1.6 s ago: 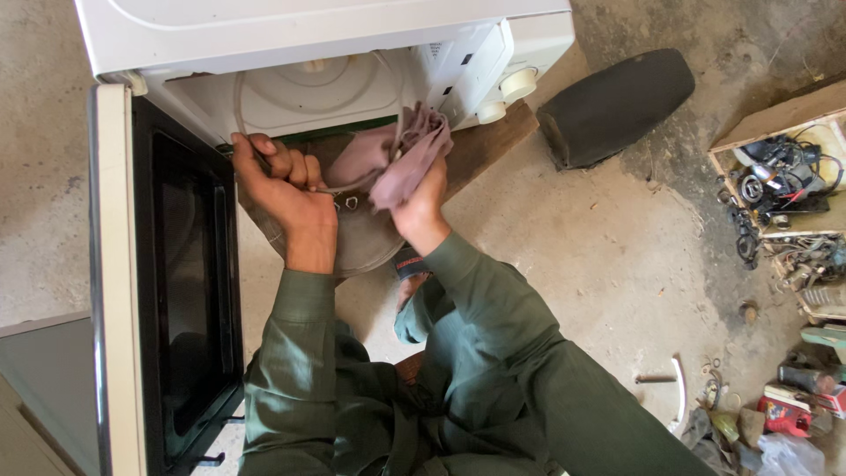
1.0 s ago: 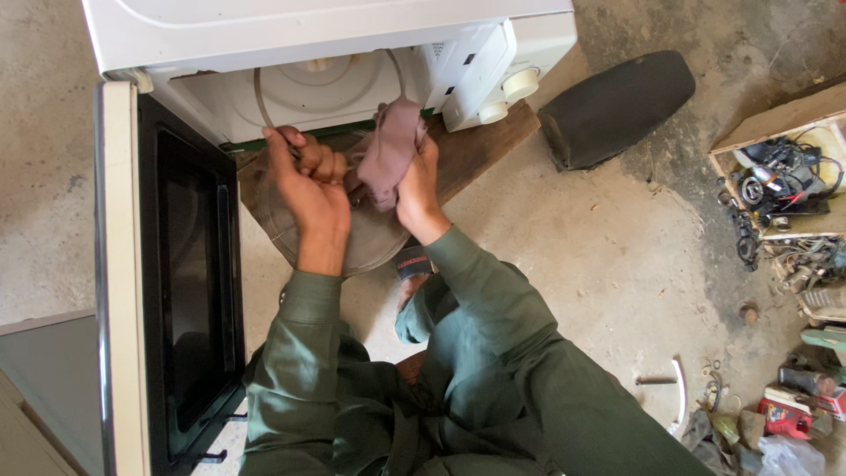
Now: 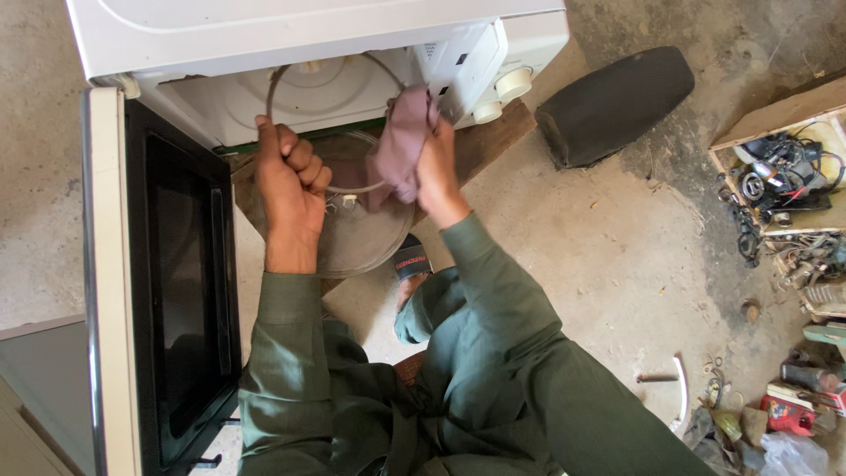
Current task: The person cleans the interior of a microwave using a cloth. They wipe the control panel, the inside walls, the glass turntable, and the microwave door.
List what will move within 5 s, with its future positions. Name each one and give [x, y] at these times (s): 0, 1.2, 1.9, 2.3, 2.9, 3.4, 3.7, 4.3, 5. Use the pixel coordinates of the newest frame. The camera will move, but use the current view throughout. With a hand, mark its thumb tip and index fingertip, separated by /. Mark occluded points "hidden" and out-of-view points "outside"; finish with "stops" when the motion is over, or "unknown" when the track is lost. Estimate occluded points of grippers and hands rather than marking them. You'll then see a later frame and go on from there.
pink cloth: [403, 143] [403, 151] [398, 156] [365, 158] [403, 149] [437, 154] [347, 132] [380, 145] [322, 97]
turntable roller ring: [337, 122] [345, 127] [320, 129] [330, 102] [310, 120] [310, 121] [337, 188] stops
left hand: [255, 118]/[284, 155] [262, 114]/[285, 155] [222, 115]/[259, 134] [257, 134]/[297, 147] [225, 126]/[263, 150] [229, 126]/[266, 150] [288, 133]/[308, 162] stops
right hand: [407, 117]/[400, 114] [414, 124]/[408, 120] [405, 131]/[393, 120] [359, 163]/[356, 187] [408, 126]/[407, 102] [471, 120]/[457, 120] [383, 136]/[359, 91] [357, 88]/[343, 69] [273, 18]/outside

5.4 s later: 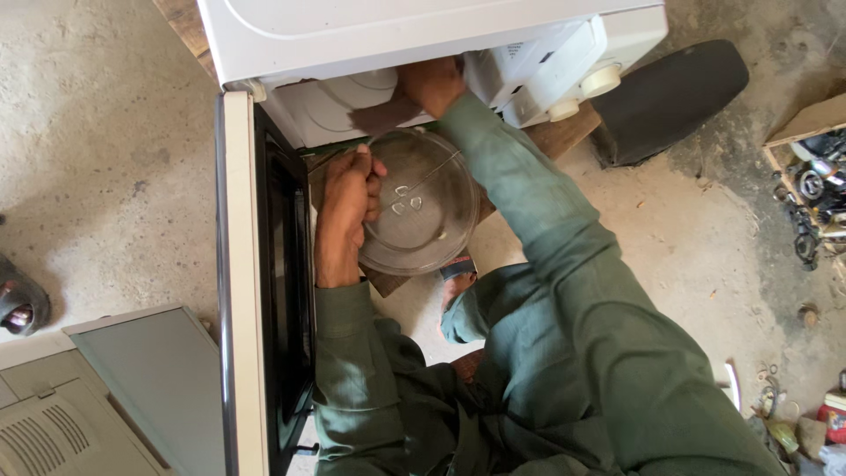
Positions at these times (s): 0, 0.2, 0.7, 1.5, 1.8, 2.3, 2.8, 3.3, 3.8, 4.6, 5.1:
pink cloth: [387, 111] [377, 102] [373, 89] [357, 97] [350, 100] [385, 100] [370, 102] [333, 107] [383, 132] [473, 179] [447, 146]
turntable roller ring: [407, 192] [403, 194] [404, 194] [402, 190] [403, 193] [409, 199] [407, 202] [413, 200] [421, 185] [407, 103] [417, 83]
left hand: [362, 144]/[377, 172] [362, 146]/[376, 174] [368, 144]/[383, 174] [366, 142]/[382, 164] [367, 149]/[376, 153] [373, 154]/[379, 158] [370, 159]/[374, 163] [367, 156]/[373, 163] [359, 146]/[370, 157] [338, 109]/[349, 110] [373, 113]/[349, 101]
right hand: [381, 40]/[377, 15] [393, 60]/[384, 45] [416, 71]/[406, 56] [339, 65]/[330, 61] [387, 119]/[373, 114] [393, 112]/[387, 105] [384, 117]/[383, 105] [337, 104]/[339, 89] [408, 39]/[410, 27] [497, 113]/[463, 133] [456, 100]/[442, 102]

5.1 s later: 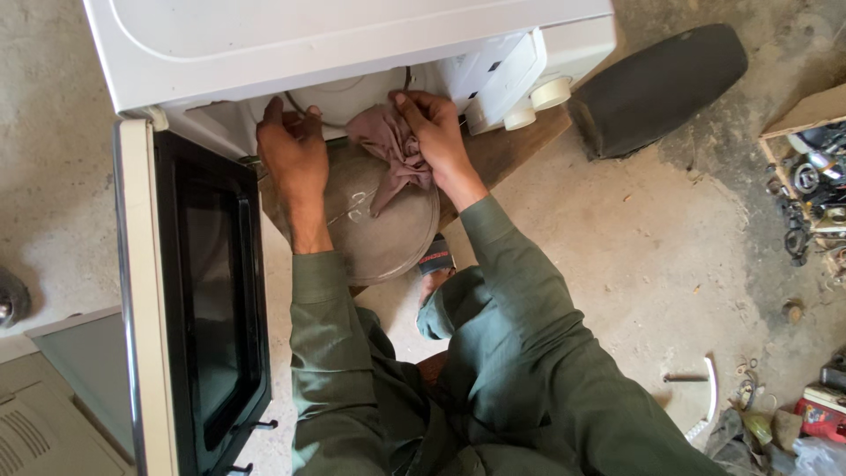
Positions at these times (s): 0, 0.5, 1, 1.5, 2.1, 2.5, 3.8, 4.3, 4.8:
pink cloth: [394, 148] [388, 161] [397, 171] [403, 175] [419, 201] [394, 208] [432, 172] [411, 147] [335, 202]
turntable roller ring: [348, 83] [333, 83] [333, 82] [330, 84] [317, 95] stops
glass turntable plate: [365, 210] [365, 210] [365, 210] [365, 210] [365, 210] [352, 213] [373, 176] [357, 170] [360, 166]
left hand: [313, 111]/[288, 98] [312, 119]/[279, 85] [316, 123]/[279, 86] [308, 123]/[278, 86] [303, 164]/[296, 162] [305, 202]/[265, 197] [305, 176]/[320, 152] [290, 165]/[309, 149] [294, 162]/[310, 147]
right hand: [400, 100]/[388, 100] [380, 113]/[385, 78] [378, 124]/[393, 76] [383, 129]/[385, 82] [431, 151]/[439, 158] [397, 205]/[420, 164] [436, 145]/[433, 140] [413, 151]/[436, 116] [345, 205]/[329, 200]

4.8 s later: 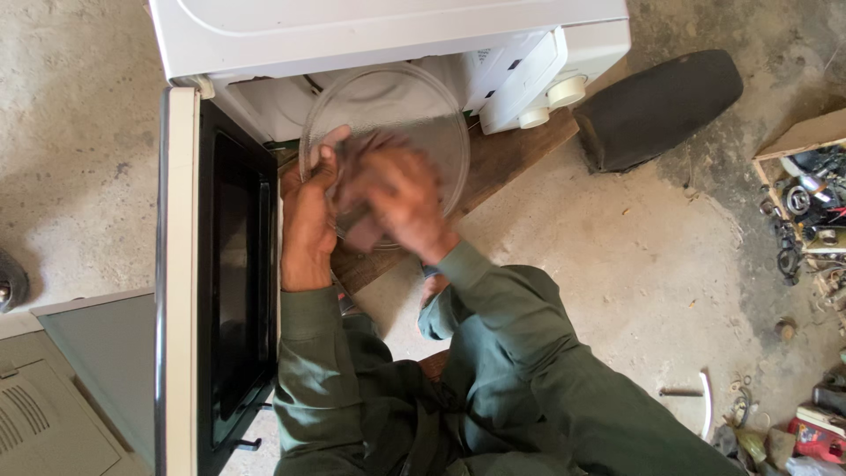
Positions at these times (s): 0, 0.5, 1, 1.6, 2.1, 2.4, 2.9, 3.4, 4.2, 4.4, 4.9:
pink cloth: [364, 185] [351, 188] [369, 155] [372, 150] [370, 154] [366, 162] [389, 155] [370, 157] [421, 135] [424, 140] [358, 161]
glass turntable plate: [383, 156] [379, 160] [398, 170] [398, 169] [404, 164] [395, 166] [386, 165] [382, 160] [385, 171] [387, 173] [368, 157]
left hand: [328, 143]/[342, 131] [326, 148]/[343, 140] [326, 146]/[352, 175] [324, 146]/[355, 176] [333, 145]/[354, 186] [329, 154]/[345, 193] [329, 149]/[364, 143] [288, 145]/[339, 170] [278, 146]/[346, 147] [273, 146]/[354, 134] [288, 149]/[349, 100]
right hand: [373, 189]/[359, 183] [357, 198]/[346, 165] [367, 151]/[360, 140] [373, 143]/[366, 126] [372, 141]/[367, 130] [368, 147]/[364, 131] [399, 123]/[399, 100] [372, 141]/[367, 122] [430, 94]/[437, 84] [433, 93]/[438, 89] [354, 156]/[347, 134]

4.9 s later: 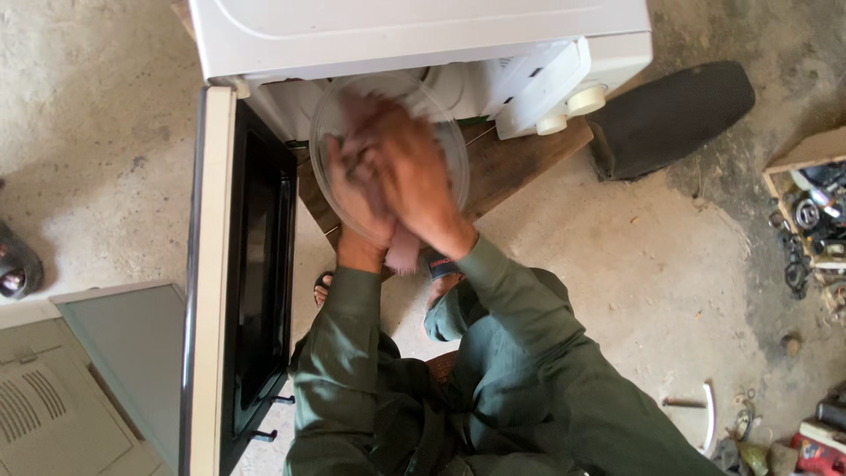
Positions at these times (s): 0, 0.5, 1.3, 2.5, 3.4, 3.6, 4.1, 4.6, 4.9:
pink cloth: [381, 159] [424, 153] [416, 138] [358, 149] [369, 189] [380, 137] [423, 184] [372, 229] [455, 189]
glass turntable plate: [389, 156] [394, 160] [411, 157] [408, 156] [408, 147] [407, 158] [384, 146] [388, 140] [380, 141]
left hand: [314, 145]/[376, 99] [323, 149]/[382, 107] [354, 135]/[407, 96] [353, 143]/[404, 110] [363, 152]/[353, 134] [345, 130]/[347, 108] [301, 132]/[364, 78] [306, 134]/[362, 84] [299, 138]/[359, 83]
right hand: [377, 154]/[372, 132] [419, 131]/[423, 109] [379, 112]/[368, 87] [350, 156]/[334, 151] [346, 189]/[343, 183] [348, 131]/[340, 129] [403, 182]/[397, 180] [360, 248]/[353, 239] [444, 182]/[442, 172]

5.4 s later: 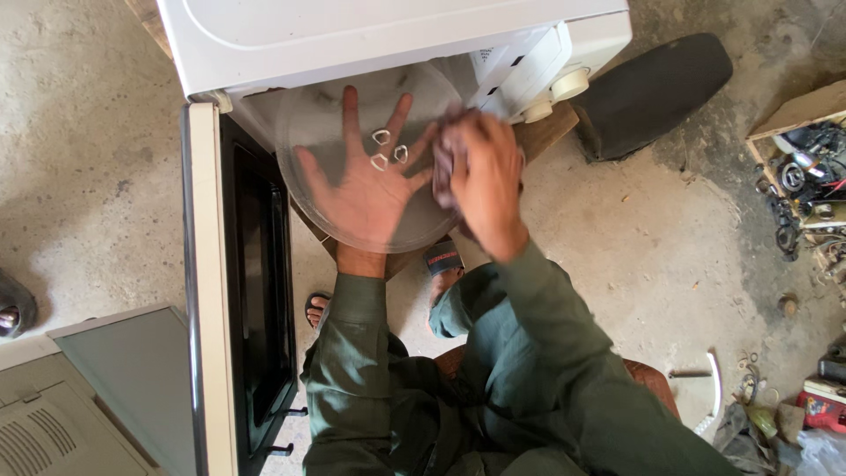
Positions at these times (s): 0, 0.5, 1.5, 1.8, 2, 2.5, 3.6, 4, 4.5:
pink cloth: [456, 159] [432, 118] [385, 147] [454, 116] [447, 114] [444, 118] [441, 120] [456, 122] [443, 155]
glass turntable plate: [377, 152] [392, 161] [397, 156] [399, 163] [403, 163] [399, 164] [398, 163] [394, 162] [391, 159]
left hand: [292, 154]/[350, 95] [310, 152]/[371, 101] [322, 151]/[373, 111] [321, 150]/[381, 108] [325, 148]/[380, 111] [326, 146]/[383, 110] [319, 146]/[371, 110] [310, 149]/[367, 102] [306, 155]/[361, 99]
right hand: [458, 151]/[455, 143] [399, 106]/[390, 74] [346, 201]/[318, 178] [402, 113]/[380, 79] [390, 126]/[369, 95] [383, 121]/[361, 82] [367, 138]/[343, 105] [392, 116]/[363, 75] [412, 130]/[430, 101]

